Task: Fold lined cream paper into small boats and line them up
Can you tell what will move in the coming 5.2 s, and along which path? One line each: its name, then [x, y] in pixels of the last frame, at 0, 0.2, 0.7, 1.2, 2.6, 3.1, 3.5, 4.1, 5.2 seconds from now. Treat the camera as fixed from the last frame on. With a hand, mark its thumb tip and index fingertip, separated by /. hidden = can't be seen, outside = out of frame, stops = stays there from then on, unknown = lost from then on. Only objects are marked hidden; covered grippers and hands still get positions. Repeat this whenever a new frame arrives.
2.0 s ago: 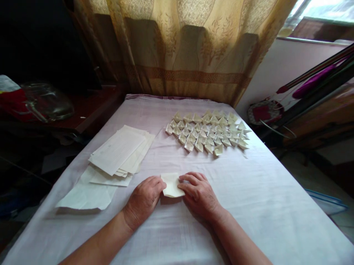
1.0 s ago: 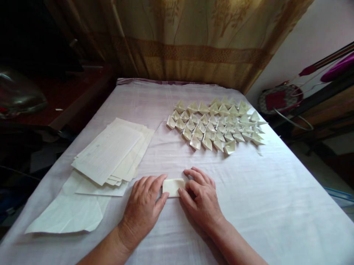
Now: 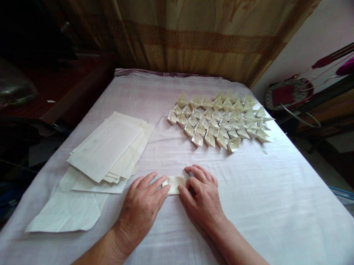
left hand: [165, 192]/[171, 187] [165, 193]/[170, 187] [164, 191]/[170, 186] [162, 188]/[165, 186] [151, 198]/[168, 187] [158, 186]/[163, 174] [163, 188]/[163, 182] [168, 195]/[166, 183] [174, 202]/[167, 187]
right hand: [183, 185]/[186, 192] [183, 185]/[186, 191] [183, 185]/[181, 185] [170, 186]/[178, 184] [186, 190]/[181, 184] unknown

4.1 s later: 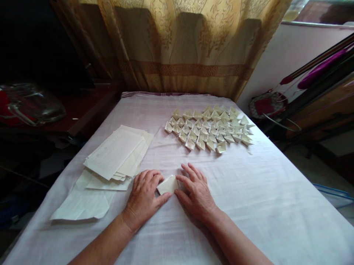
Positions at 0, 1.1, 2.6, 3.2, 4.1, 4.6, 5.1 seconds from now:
small folded cream paper: [168, 185] [172, 182] [174, 187] [172, 182] [176, 182] stops
left hand: [166, 191]/[164, 181] [171, 192]/[165, 182] [164, 187]/[168, 172] [166, 187]/[172, 185] [163, 185]/[169, 181] [165, 181]/[169, 178] [164, 169]/[163, 171]
right hand: [179, 189]/[176, 179] [183, 183]/[176, 185] [181, 182]/[177, 173] [178, 185]/[172, 184] [186, 196]/[179, 195] [189, 202]/[179, 195] [188, 201]/[179, 196]

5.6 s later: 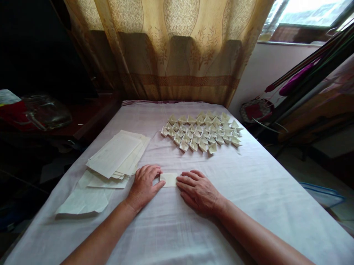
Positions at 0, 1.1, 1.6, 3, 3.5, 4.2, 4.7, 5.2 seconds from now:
left hand: [161, 181]/[162, 175] [168, 185]/[164, 176] [167, 182]/[165, 188] [156, 176]/[161, 169] [154, 189]/[164, 185] [152, 187]/[163, 183] [154, 188]/[165, 185] [156, 187]/[165, 186]
right hand: [182, 193]/[175, 186] [171, 181]/[165, 181] [172, 181]/[167, 182] [167, 192]/[165, 193] [170, 189]/[166, 190] [174, 180]/[176, 186] stops

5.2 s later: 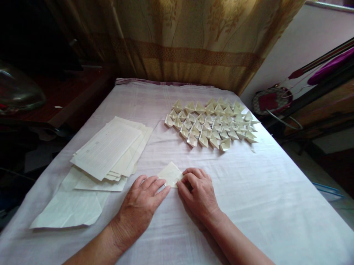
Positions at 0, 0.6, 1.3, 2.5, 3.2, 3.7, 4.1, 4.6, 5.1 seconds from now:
small folded cream paper: [170, 175] [170, 174] [169, 174] [173, 176] [174, 176] [183, 185] stops
left hand: [160, 193]/[170, 188] [158, 191]/[172, 187] [157, 191]/[170, 187] [161, 189]/[168, 186] [166, 186]/[169, 188] [176, 196]/[179, 194] [180, 197]/[176, 197] [179, 189]/[177, 190] [179, 187]/[176, 189]
right hand: [180, 180]/[183, 186] [175, 184]/[180, 183] [179, 181]/[180, 181] [177, 196]/[173, 192] [181, 190]/[178, 184] [187, 196]/[183, 195] [188, 197]/[185, 201] [190, 196]/[187, 198] [192, 198]/[187, 197]

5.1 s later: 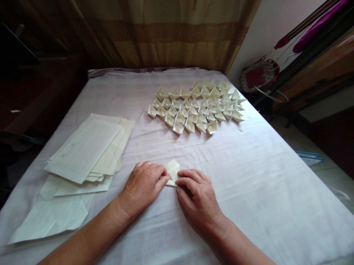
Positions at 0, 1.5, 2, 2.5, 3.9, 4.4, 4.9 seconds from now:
left hand: [167, 177]/[164, 180] [167, 177]/[164, 177] [167, 177]/[164, 176] [166, 178]/[163, 175] [166, 187]/[170, 184] [159, 185]/[167, 182] [158, 196]/[171, 188]
right hand: [180, 186]/[175, 186] [178, 184]/[170, 179] [175, 182]/[171, 180] [174, 183]/[171, 180] [177, 180]/[171, 180] [179, 177]/[176, 176] [179, 183]/[178, 185]

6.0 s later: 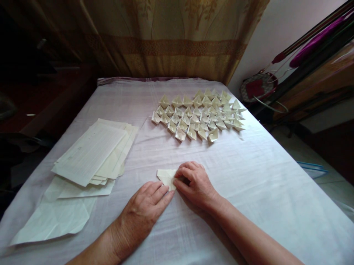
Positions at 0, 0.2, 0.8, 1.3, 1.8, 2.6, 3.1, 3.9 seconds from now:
left hand: [160, 201]/[173, 194] [160, 201]/[174, 193] [163, 200]/[174, 193] [169, 200]/[175, 194] [169, 215]/[176, 194] [170, 203]/[173, 195] [162, 204]/[171, 190] [170, 190]/[172, 186]
right hand: [176, 180]/[176, 180] [176, 181]/[176, 180] [175, 183]/[176, 180] [182, 179]/[179, 181] [180, 197]/[173, 191] [180, 193]/[175, 190] [183, 192]/[177, 181] [183, 187]/[177, 187]

